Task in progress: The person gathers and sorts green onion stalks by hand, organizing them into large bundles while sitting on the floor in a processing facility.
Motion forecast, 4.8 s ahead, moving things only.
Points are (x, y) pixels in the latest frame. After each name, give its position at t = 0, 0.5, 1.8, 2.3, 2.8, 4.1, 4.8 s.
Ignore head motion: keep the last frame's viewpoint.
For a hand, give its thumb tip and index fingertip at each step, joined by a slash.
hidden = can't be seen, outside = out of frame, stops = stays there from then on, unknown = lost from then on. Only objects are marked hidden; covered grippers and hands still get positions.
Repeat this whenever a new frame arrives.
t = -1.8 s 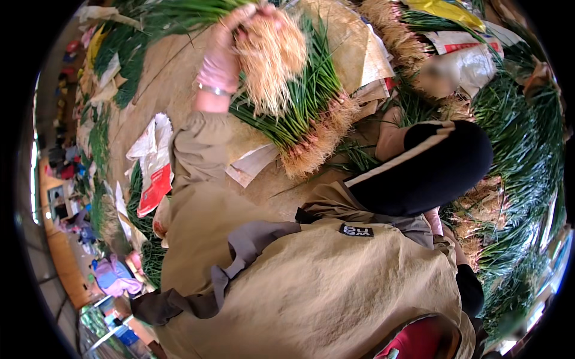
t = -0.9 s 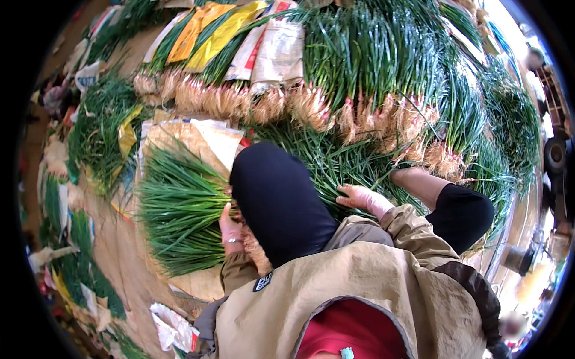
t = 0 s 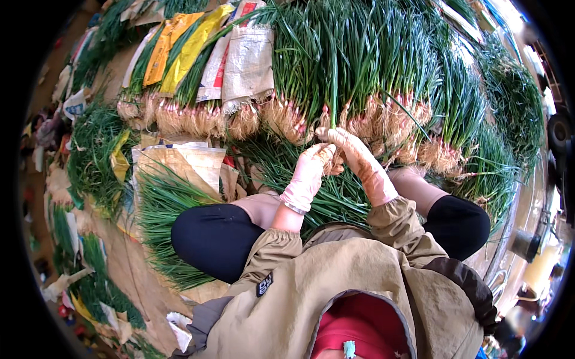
small bunch of green onions: (333, 99) (336, 101) (315, 104) (284, 102) (291, 107) (321, 113) (299, 111)
left hand: (330, 151)/(336, 147) (335, 143)/(344, 148) (323, 148)/(326, 169) (310, 146)/(321, 138) (318, 145)/(325, 144) (336, 151)/(342, 154) (323, 145)/(323, 140)
right hand: (332, 135)/(321, 137) (342, 144)/(342, 145) (323, 124)/(313, 129) (340, 180)/(346, 178) (329, 129)/(322, 129) (334, 121)/(329, 127) (330, 124)/(333, 132)

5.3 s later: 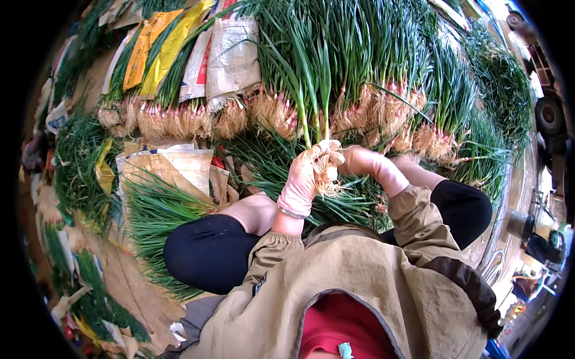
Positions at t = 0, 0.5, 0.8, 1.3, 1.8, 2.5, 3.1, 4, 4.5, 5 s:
small bunch of green onions: (310, 103) (314, 110) (306, 102) (477, 85) hidden hidden hidden hidden hidden hidden
bunch of trimmed green onions: hidden hidden hidden hidden (346, 69) (329, 98) (304, 92) (320, 110) (308, 98) (301, 104)
left hand: (322, 143)/(336, 146) (328, 143)/(337, 151) (329, 142)/(331, 143) (356, 158)/(357, 153) (340, 142)/(341, 137) (333, 142)/(344, 144) (318, 135)/(328, 131) (340, 138)/(346, 142) (323, 134)/(329, 139) (318, 140)/(329, 136)
right hand: (339, 162)/(339, 168) (338, 115)/(331, 123) (325, 142)/(320, 141) (468, 108)/(465, 110) (345, 74)/(352, 80) (342, 108)/(329, 116) (324, 147)/(330, 144) (336, 118)/(334, 118) (338, 109)/(330, 115) (337, 133)/(344, 133)

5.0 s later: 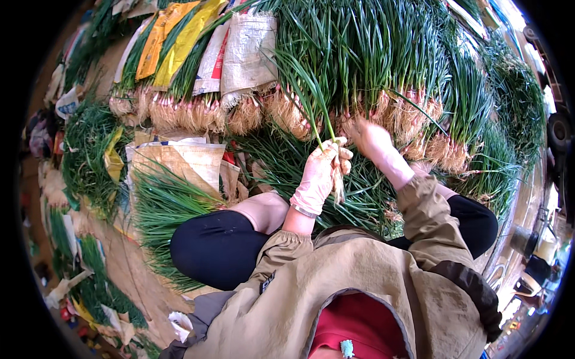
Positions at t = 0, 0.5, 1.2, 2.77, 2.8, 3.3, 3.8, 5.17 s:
bunch of trimmed green onions: (316, 108) (310, 108) (297, 115) (318, 113) (318, 113) (281, 113) (298, 113) (329, 102)
left hand: (331, 144)/(342, 141) (330, 142)/(340, 146) (323, 144)/(325, 134) (334, 147)/(341, 151) (333, 145)/(341, 150) (327, 140)/(331, 140) (328, 140)/(334, 146) (340, 141)/(351, 146)
right hand: (350, 138)/(357, 138) (343, 114)/(347, 111) (456, 133)/(460, 137) (336, 124)/(336, 129) (336, 121)/(334, 126) (342, 146)/(350, 147) (336, 126)/(331, 126) (361, 115)/(365, 112)

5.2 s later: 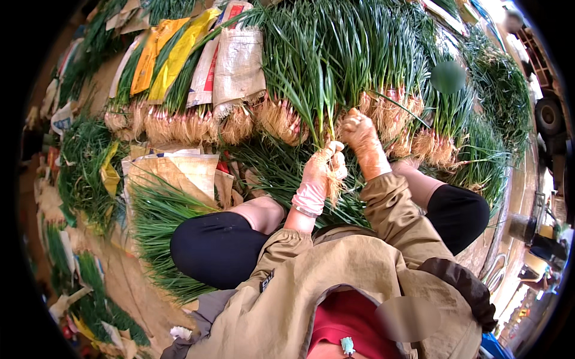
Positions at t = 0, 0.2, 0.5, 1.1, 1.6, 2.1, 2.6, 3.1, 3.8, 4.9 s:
bunch of trimmed green onions: (316, 108) (332, 105) (314, 120) (328, 107) (310, 111) (278, 124) (281, 128) (285, 124) (313, 117) (315, 118)
single green onion stalk: hidden hidden (333, 105) (356, 100) (442, 96) hidden hidden hidden hidden hidden
left hand: (330, 144)/(340, 148) (345, 139)/(356, 138) (333, 147)/(340, 146) (331, 143)/(344, 147) (323, 141)/(327, 133) (314, 143)/(312, 134) (314, 147)/(314, 137) (316, 144)/(314, 134) (334, 147)/(337, 141) (334, 146)/(341, 150)
right hand: (348, 121)/(352, 117) (363, 198)/(362, 194) (336, 129)/(329, 130) (339, 134)/(340, 136) (443, 124)/(440, 117) (333, 98)/(343, 98) (351, 157)/(357, 160) (350, 158)/(353, 159) (341, 126)/(344, 131) (344, 149)/(346, 149)

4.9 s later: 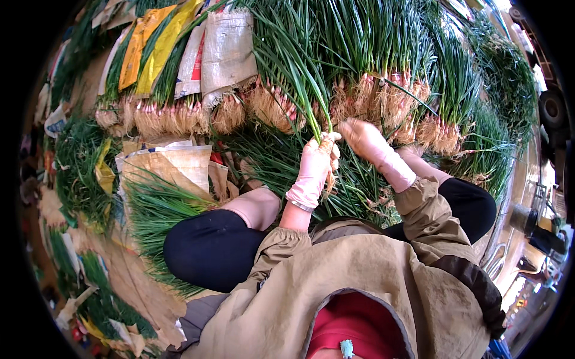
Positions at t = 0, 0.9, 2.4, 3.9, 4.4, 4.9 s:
bunch of trimmed green onions: (310, 106) (301, 107) (277, 110) (317, 105) (301, 112) (300, 103)
left hand: (331, 136)/(338, 140) (333, 137)/(336, 136) (317, 133)/(321, 125) (334, 137)/(349, 138) (331, 135)/(334, 140) (319, 135)/(332, 135)
right hand: (342, 139)/(344, 138) (338, 126)/(336, 127) (340, 75)/(341, 87) (360, 145)/(361, 147) (327, 107)/(323, 117) (332, 149)/(336, 151)

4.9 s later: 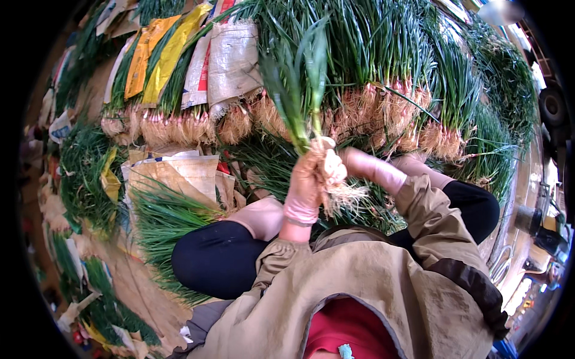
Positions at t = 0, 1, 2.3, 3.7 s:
bunch of trimmed green onions: (301, 115) (277, 125) (282, 127) (293, 126)
left hand: (320, 145)/(333, 145) (314, 143)/(321, 138) (321, 148)/(320, 142) (328, 149)/(330, 144)
right hand: (333, 158)/(337, 161) (369, 89)/(373, 87) (319, 120)/(322, 121) (337, 121)/(326, 116)

